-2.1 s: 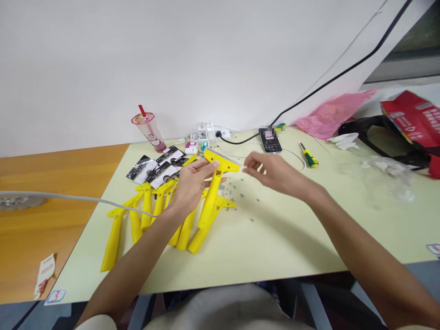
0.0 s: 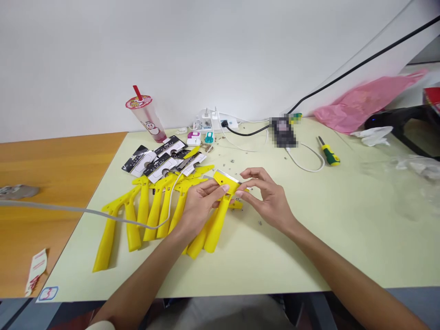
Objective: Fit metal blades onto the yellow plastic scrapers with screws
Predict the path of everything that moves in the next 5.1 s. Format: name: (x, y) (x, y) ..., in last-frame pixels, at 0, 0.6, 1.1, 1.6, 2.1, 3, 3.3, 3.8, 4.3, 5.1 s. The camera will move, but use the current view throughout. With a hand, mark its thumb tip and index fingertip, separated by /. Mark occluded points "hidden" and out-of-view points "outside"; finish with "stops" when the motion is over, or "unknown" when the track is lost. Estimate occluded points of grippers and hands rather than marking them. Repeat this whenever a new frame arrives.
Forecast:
yellow plastic scraper with blade: (221, 209) (220, 206) (211, 201) (218, 207) (225, 225) (219, 207) (232, 146) (259, 107) (186, 130) (156, 129)
green and yellow screwdriver: (328, 152) (328, 152) (328, 152) (328, 152) (328, 152) (328, 152) (328, 152) (326, 153) (325, 154) (372, 150)
left hand: (230, 187)/(232, 186) (225, 182)/(223, 186) (214, 175)/(208, 182) (228, 185)/(225, 187) (245, 205)/(243, 203) (235, 181)/(218, 167) (237, 166)/(266, 128) (251, 137)/(286, 88) (192, 94)/(183, 58) (158, 78)/(161, 52)
right hand: (238, 192)/(237, 191) (245, 181)/(247, 184) (240, 212)/(242, 213) (250, 186)/(248, 186) (237, 195)/(240, 197) (241, 179)/(234, 176) (258, 131)/(248, 133) (347, 30)/(290, 65) (317, 154)/(324, 148) (369, 135)/(367, 139)

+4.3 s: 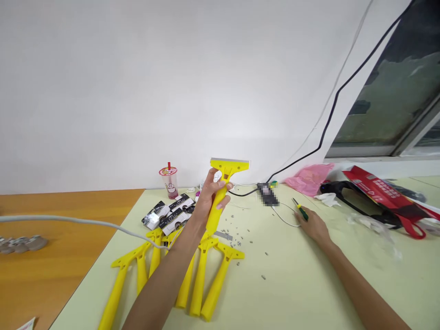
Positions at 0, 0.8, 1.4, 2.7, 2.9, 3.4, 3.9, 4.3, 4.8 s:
yellow plastic scraper with blade: (220, 194) (214, 195) (214, 241) (225, 262) (225, 263) (225, 262) (225, 261) stops
green and yellow screwdriver: (302, 212) (324, 210) (277, 224) (270, 226) (270, 226) (270, 226) (270, 226) (268, 225) (271, 227)
left hand: (227, 182)/(220, 166) (224, 182)/(217, 169) (223, 229)/(214, 219) (236, 246)/(229, 238) (236, 247)/(229, 239) (238, 247)/(231, 240) (235, 245)/(229, 238) (232, 241)/(225, 234) (235, 243)/(227, 235)
right hand: (297, 212)/(300, 208) (318, 199)/(320, 202) (275, 214)/(276, 207) (278, 216)/(277, 214) (277, 217)/(277, 213) (276, 219)/(278, 215) (276, 218)/(279, 216) (275, 216)/(276, 217) (275, 224)/(281, 219)

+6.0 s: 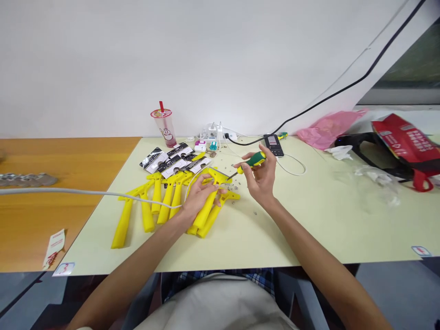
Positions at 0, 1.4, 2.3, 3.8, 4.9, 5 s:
right hand: (244, 166)/(258, 146) (245, 179)/(262, 152) (242, 178)/(260, 152) (247, 175)/(260, 149) (245, 179)/(260, 157) (246, 179)/(265, 161)

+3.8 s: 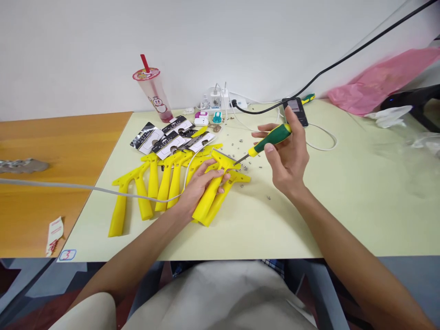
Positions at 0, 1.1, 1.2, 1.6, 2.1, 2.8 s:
yellow plastic scraper with blade: (214, 184) (214, 185) (213, 183) (206, 178) stops
green and yellow screwdriver: (265, 143) (267, 146) (269, 149) (275, 151) (258, 164) (262, 161)
left hand: (226, 171)/(217, 162) (226, 170)/(217, 161) (225, 169)/(215, 159) (215, 164)/(207, 148) (213, 166)/(206, 148) (218, 165)/(212, 151)
right hand: (262, 153)/(285, 112) (258, 159)/(285, 124) (260, 159)/(294, 129) (269, 142)/(273, 120) (250, 161)/(245, 146) (253, 155)/(252, 139)

